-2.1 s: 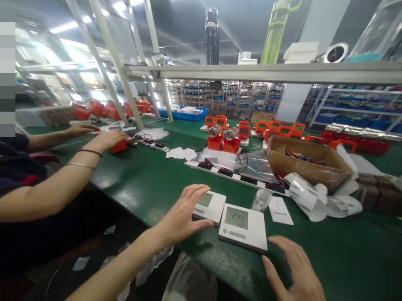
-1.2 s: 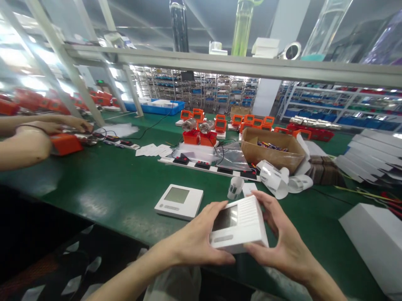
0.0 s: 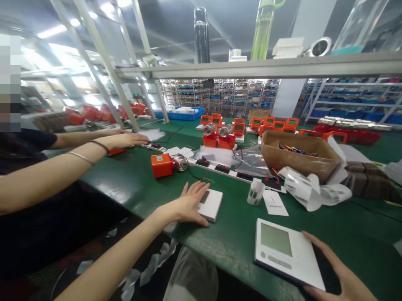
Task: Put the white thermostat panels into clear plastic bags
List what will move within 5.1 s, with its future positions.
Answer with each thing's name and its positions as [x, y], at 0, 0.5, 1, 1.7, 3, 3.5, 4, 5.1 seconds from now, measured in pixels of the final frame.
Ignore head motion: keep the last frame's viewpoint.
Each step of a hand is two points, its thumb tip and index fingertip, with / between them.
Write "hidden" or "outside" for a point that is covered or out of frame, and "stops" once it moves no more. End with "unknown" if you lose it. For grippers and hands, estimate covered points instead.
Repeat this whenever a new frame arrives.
white thermostat panel: [207, 203] [233, 233] [227, 227] stops
white thermostat panel: [288, 253] hidden hidden hidden [277, 240] stops
orange device with steel valve: [168, 165] [168, 165] [168, 165] [168, 165] [171, 174] [200, 182] [257, 198] [324, 238]
orange device with steel valve: [117, 149] [117, 149] [117, 149] [117, 149] [180, 183] [227, 194] hidden outside
left hand: [209, 229]/[213, 187] [236, 270]/[234, 210] [142, 183]/[147, 169] [132, 199]/[141, 193] [160, 183]/[173, 165] unknown

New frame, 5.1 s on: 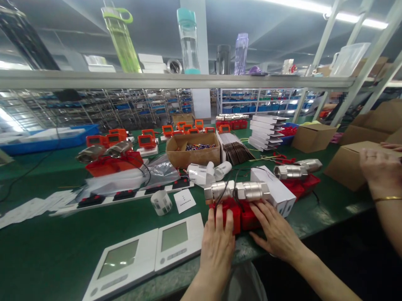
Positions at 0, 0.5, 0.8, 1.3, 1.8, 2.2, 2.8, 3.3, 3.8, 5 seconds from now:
orange device with steel valve: [252, 206] [253, 200] [258, 198] [258, 196] [260, 200] stops
clear plastic bag: hidden hidden hidden hidden hidden hidden hidden [106, 188] [99, 186] [71, 249]
left hand: [224, 229]/[229, 209] [223, 229]/[231, 214] [231, 229]/[232, 215] [226, 226]/[231, 213] [161, 299]/[168, 267] [103, 270]/[100, 244] [78, 226]/[90, 219] [77, 230]/[88, 226] [77, 228]/[84, 223] [57, 255]/[50, 274]
right hand: [254, 228]/[250, 206] [255, 217]/[251, 202] [256, 219]/[254, 204] [254, 217]/[252, 202] [248, 247]/[244, 230] [184, 256]/[173, 244] [134, 189]/[133, 190] [125, 180]/[128, 177] [113, 166]/[115, 170] [78, 281]/[94, 280]

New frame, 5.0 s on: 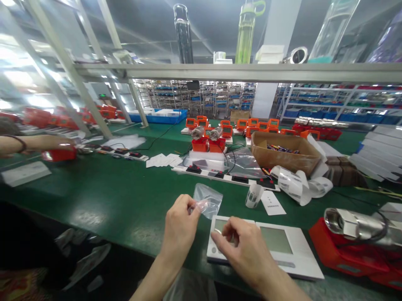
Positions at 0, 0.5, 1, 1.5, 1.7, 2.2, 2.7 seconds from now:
white thermostat panel: [231, 240] [231, 240] [231, 240] [233, 239] [225, 236] [207, 242] [185, 233]
clear plastic bag: [207, 201] [209, 216] [193, 220] [168, 216] [182, 211] [203, 199] [211, 194]
left hand: [200, 202]/[196, 213] [207, 229]/[198, 247] [208, 226]/[202, 245] [154, 227]/[153, 245] [173, 219]/[176, 224] [193, 209]/[196, 216] [193, 212]/[197, 214]
right hand: [216, 231]/[225, 237] [213, 211]/[219, 226] [209, 229]/[206, 251] [237, 268]/[233, 214] [230, 257]/[224, 212] [275, 201]/[276, 193] [269, 202]/[282, 206]

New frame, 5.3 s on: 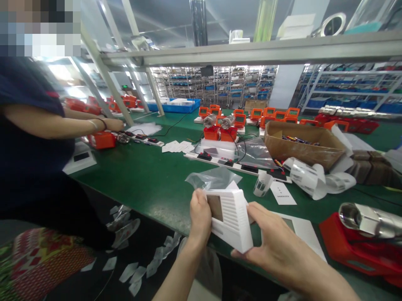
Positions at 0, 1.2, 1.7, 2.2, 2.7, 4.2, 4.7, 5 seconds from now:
white thermostat panel: [229, 217] [239, 208] [237, 212] [259, 235] [256, 264] [237, 254] [239, 252] [243, 250]
clear plastic bag: [212, 180] [195, 175] [219, 189] [205, 177] [207, 202] [210, 202] [209, 195] [226, 193]
left hand: [201, 188]/[209, 194] [190, 184]/[200, 186] [207, 199]/[212, 201] [199, 181]/[200, 180] [218, 208]/[220, 211] [238, 207]/[236, 208] [232, 201]/[235, 208] [240, 216]/[244, 220]
right hand: [237, 254]/[232, 217] [246, 207]/[241, 208] [246, 211]/[240, 212] [267, 231]/[256, 222] [262, 266]/[255, 245] [244, 250]/[243, 249] [244, 248]/[242, 249] [246, 239]/[246, 241]

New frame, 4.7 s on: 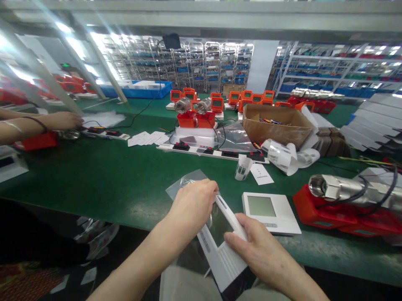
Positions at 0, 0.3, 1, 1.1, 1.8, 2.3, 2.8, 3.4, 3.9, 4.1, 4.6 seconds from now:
white thermostat panel: [223, 240] [226, 237] [226, 220] [224, 217] [221, 221] [220, 219] [221, 215] [218, 219] [211, 217] [209, 216] [211, 207]
clear plastic bag: [187, 188] [206, 183] [205, 182] [203, 182] [204, 184] [204, 181] [201, 180] [197, 189] [187, 197] [183, 198] [198, 197]
left hand: [213, 191]/[217, 197] [222, 204]/[226, 208] [199, 215]/[197, 217] [199, 217]/[197, 216] [196, 233]/[192, 230] [195, 222]/[193, 225] [198, 222]/[202, 224] [214, 217]/[208, 208] [218, 202]/[219, 209] [220, 207]/[221, 215] [225, 209]/[224, 221]
right hand: [228, 235]/[226, 236] [229, 226]/[229, 227] [234, 210]/[225, 208] [233, 209]/[224, 207] [230, 211]/[221, 211] [227, 221]/[221, 210] [227, 216]/[222, 205] [223, 216]/[224, 208] [224, 216]/[217, 208] [227, 213]/[217, 208] [224, 216]/[216, 205]

